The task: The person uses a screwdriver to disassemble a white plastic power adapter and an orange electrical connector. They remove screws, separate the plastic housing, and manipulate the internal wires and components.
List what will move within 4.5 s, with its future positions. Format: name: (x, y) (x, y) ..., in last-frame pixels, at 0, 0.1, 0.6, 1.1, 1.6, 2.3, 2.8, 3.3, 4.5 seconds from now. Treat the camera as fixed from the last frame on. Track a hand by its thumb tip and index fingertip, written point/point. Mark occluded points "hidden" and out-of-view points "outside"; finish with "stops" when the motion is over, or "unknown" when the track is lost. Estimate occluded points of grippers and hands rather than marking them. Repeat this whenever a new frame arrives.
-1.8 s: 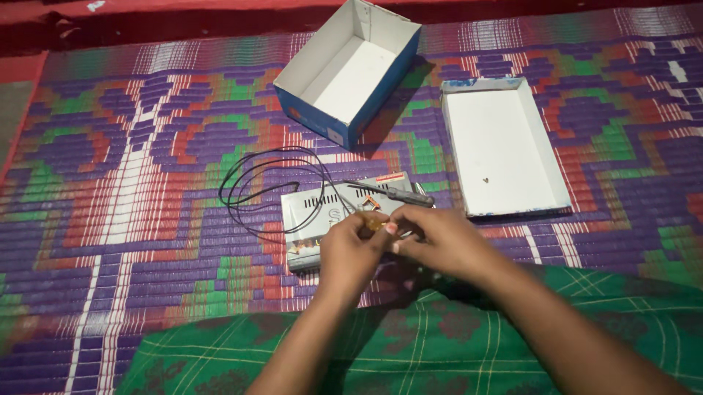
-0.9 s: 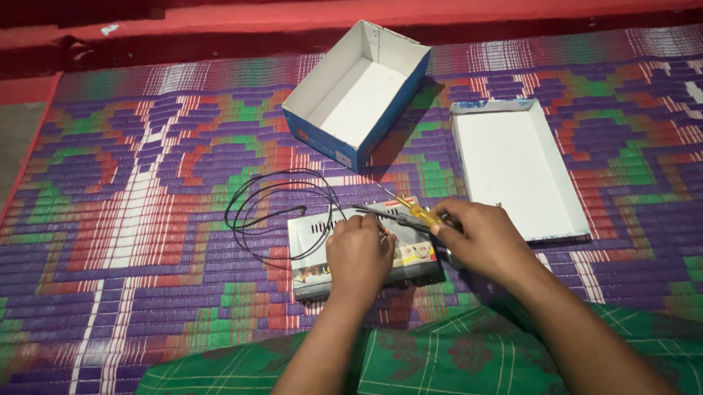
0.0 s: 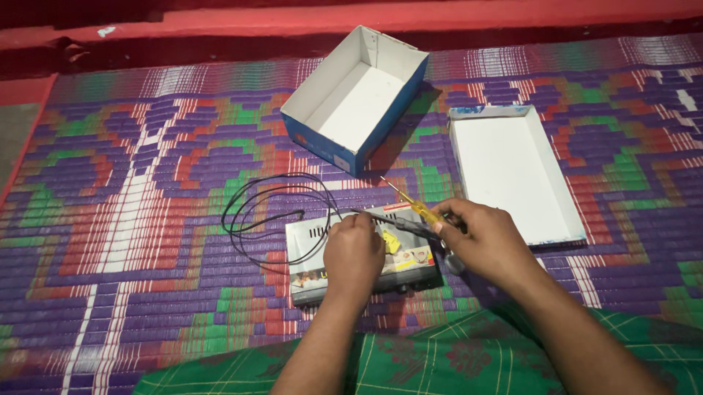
yellow-handled screwdriver: (421, 210) (420, 208) (434, 203) (430, 202) (444, 229) (425, 233) (427, 228) (424, 230) (437, 215)
orange electrical connector: hidden hidden (379, 216) (401, 247) (396, 261) (402, 254) (400, 250) (397, 263) (403, 254)
left hand: (372, 234)/(368, 224) (369, 235)/(368, 224) (379, 223)/(375, 201) (396, 256)/(395, 225) (392, 274)/(390, 244) (397, 266)/(396, 245) (393, 260)/(394, 247) (395, 270)/(396, 260) (397, 260)/(398, 242)
right hand: (436, 228)/(435, 213) (435, 227)/(434, 212) (445, 224)/(439, 212) (440, 225)/(423, 219) (420, 265)/(413, 250) (414, 257)/(403, 248) (416, 245)/(404, 250) (414, 255)/(406, 250) (414, 244)/(425, 236)

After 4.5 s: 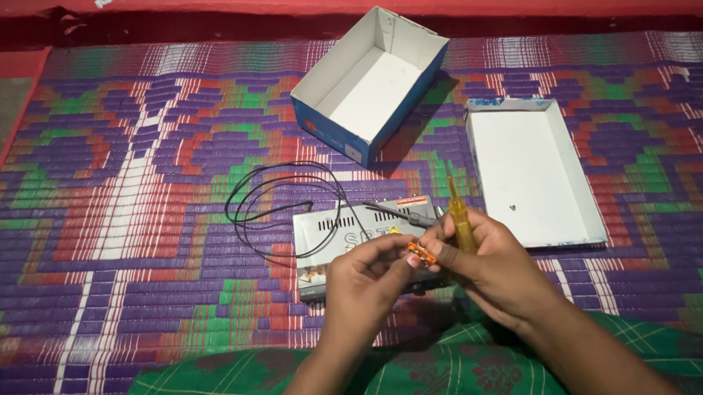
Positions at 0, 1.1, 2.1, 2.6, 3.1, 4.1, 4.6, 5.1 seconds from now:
yellow-handled screwdriver: (458, 213) (487, 248) (476, 258) (481, 252) (471, 213) (601, 156) (541, 165) (471, 255)
orange electrical connector: (421, 253) (406, 257) (406, 261) (412, 263) (406, 254) (406, 254) (392, 242) (393, 249)
metal spoon: (464, 254) (464, 254) (464, 254) (464, 254) (462, 256) hidden hidden (597, 204)
left hand: (414, 260)/(415, 240) (401, 261)/(399, 248) (405, 266)/(402, 249) (412, 267)/(406, 252) (407, 258)/(402, 247) (407, 261)/(401, 248) (393, 246)/(390, 235) (387, 252)/(390, 236)
right hand: (433, 243)/(444, 234) (496, 263)/(482, 240) (486, 267)/(470, 254) (484, 262)/(469, 238) (460, 242)/(473, 233) (594, 195)/(604, 189) (519, 186)/(532, 192) (482, 271)/(464, 245)

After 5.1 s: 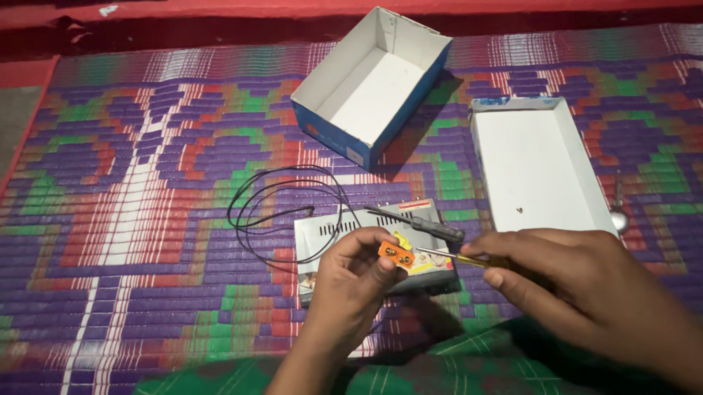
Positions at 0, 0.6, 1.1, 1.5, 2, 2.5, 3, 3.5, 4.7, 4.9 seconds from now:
yellow-handled screwdriver: (478, 261) (459, 266) (460, 265) (462, 266) (462, 267) (475, 265) (479, 259) (446, 268) (468, 270) (468, 270)
orange electrical connector: (397, 255) (400, 257) (405, 259) (403, 260) (404, 262) (404, 261) (416, 269) (417, 271) (409, 263) (411, 264)
left hand: (390, 258)/(394, 242) (392, 258)/(399, 242) (399, 262)/(403, 249) (400, 263)/(404, 247) (403, 264)/(405, 250) (401, 265)/(403, 249) (414, 276)/(413, 259) (416, 278)/(419, 264) (396, 265)/(407, 249) (398, 268)/(410, 250)
right hand: (490, 278)/(471, 250) (484, 287)/(467, 259) (485, 284)/(465, 256) (487, 286)/(466, 259) (485, 291)/(461, 261) (484, 284)/(469, 254) (453, 282)/(450, 265) (429, 290)/(424, 269) (498, 286)/(466, 262) (497, 286)/(467, 262)

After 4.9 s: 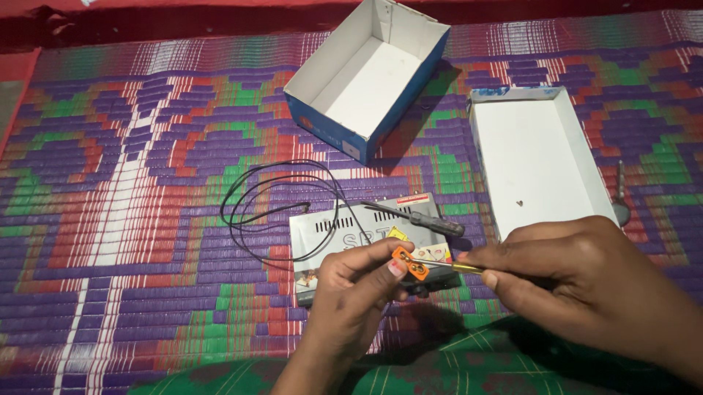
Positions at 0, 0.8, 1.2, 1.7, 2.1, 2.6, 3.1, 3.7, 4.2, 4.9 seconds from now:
yellow-handled screwdriver: (470, 269) (463, 276) (458, 274) (456, 277) (450, 273) (454, 275) (454, 278) (448, 276) (445, 271) (450, 279)
orange electrical connector: (411, 263) (404, 269) (401, 264) (397, 269) (393, 272) (395, 270) (399, 275) (395, 276) (393, 268) (399, 273)
left hand: (398, 267)/(410, 248) (399, 271)/(411, 255) (392, 270)/(408, 252) (396, 270)/(408, 262) (392, 273)/(403, 264) (389, 271)/(407, 260) (397, 274)/(411, 266) (396, 278)/(406, 269) (391, 271)/(402, 262) (399, 275)/(407, 265)
right hand: (500, 285)/(469, 260) (486, 288)/(460, 270) (479, 287)/(456, 274) (483, 294)/(454, 269) (472, 295)/(457, 266) (484, 298)/(452, 261) (483, 300)/(454, 267) (475, 298)/(463, 272) (469, 295)/(450, 263) (466, 296)/(448, 270)

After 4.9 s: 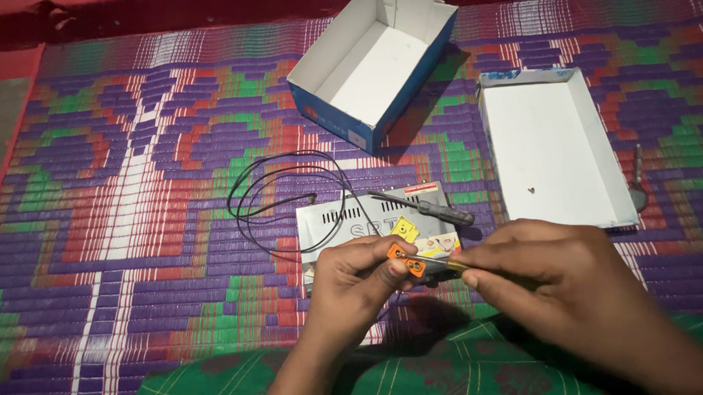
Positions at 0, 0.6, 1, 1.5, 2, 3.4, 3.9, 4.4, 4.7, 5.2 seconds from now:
yellow-handled screwdriver: (459, 266) (453, 258) (450, 255) (449, 257) (469, 238) (439, 120) stops
orange electrical connector: (406, 260) (406, 260) (404, 255) (404, 258) (426, 275) (296, 198) (281, 195) (272, 194) (319, 204) (306, 195)
left hand: (406, 262)/(415, 252) (405, 261)/(416, 254) (404, 259)/(413, 247) (405, 261)/(413, 251) (422, 269)/(435, 267) (291, 199)/(300, 186) (283, 195)/(281, 180) (274, 194)/(272, 179) (317, 206)/(324, 192) (302, 197)/(308, 184)
right hand: (475, 283)/(456, 256) (476, 273)/(467, 253) (477, 278)/(459, 246) (470, 278)/(462, 254) (466, 269)/(459, 259) (491, 210)/(476, 197) (469, 222)/(454, 207) (430, 258)/(415, 239) (398, 321)/(379, 306) (395, 317)/(383, 307)

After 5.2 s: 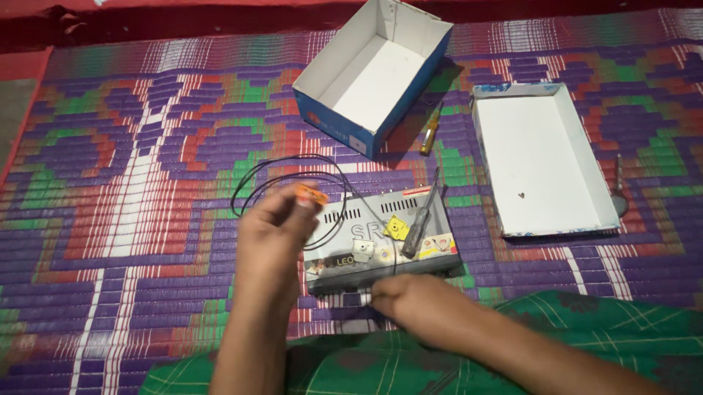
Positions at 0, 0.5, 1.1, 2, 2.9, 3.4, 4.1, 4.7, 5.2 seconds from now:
orange electrical connector: (311, 195) (228, 190) (321, 212) hidden hidden (338, 302) (394, 298) (389, 303) (385, 305)
left hand: (308, 197)/(313, 185) (229, 191)/(229, 176) (316, 212)/(321, 202) (224, 197)/(228, 185) (296, 258)/(302, 233) (340, 306)/(338, 288) (381, 305)/(391, 286) (381, 316)/(390, 285) (387, 296)/(404, 288)
right hand: (391, 316)/(379, 307) (391, 289)/(373, 279) (378, 317)/(360, 267) (377, 327)/(344, 282) (367, 355)/(346, 298) outside/(375, 326) (391, 328)/(399, 318) (436, 320)/(435, 297) (435, 315)/(429, 304)

